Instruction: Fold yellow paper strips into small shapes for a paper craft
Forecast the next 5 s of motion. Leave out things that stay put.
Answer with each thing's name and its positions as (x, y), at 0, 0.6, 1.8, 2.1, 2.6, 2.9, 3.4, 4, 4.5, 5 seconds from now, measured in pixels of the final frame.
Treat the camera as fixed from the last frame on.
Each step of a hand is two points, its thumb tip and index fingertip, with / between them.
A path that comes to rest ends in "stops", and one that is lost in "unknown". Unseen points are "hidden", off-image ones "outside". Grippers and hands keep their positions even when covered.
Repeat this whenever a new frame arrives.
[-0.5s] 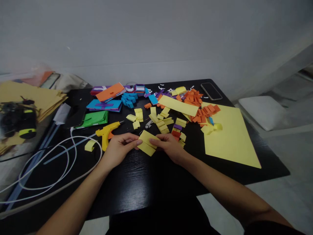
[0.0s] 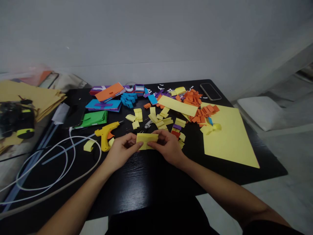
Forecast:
folded yellow paper piece: (147, 140) (144, 141) (166, 120) (175, 112) (164, 121) (159, 127) (157, 131) (154, 137) (155, 134) (157, 132)
yellow hot glue gun: (106, 131) (106, 131) (106, 131) (105, 130) (99, 116) (120, 122) (123, 126) (127, 132) (124, 130) (123, 129)
left hand: (144, 142)/(142, 144) (146, 145)/(146, 144) (109, 132)/(97, 141) (110, 132)/(100, 139) (102, 124)/(97, 126) (123, 130)/(119, 130) (126, 131)/(129, 141) (130, 135)/(131, 143) (128, 134)/(124, 146) (127, 132)/(127, 140)
right hand: (147, 145)/(151, 137) (146, 146)/(151, 136) (164, 123)/(172, 114) (173, 116)/(180, 109) (163, 123)/(164, 119) (159, 128)/(159, 123) (155, 134)/(155, 124) (152, 140)/(152, 127) (154, 137)/(155, 126) (155, 135)/(157, 124)

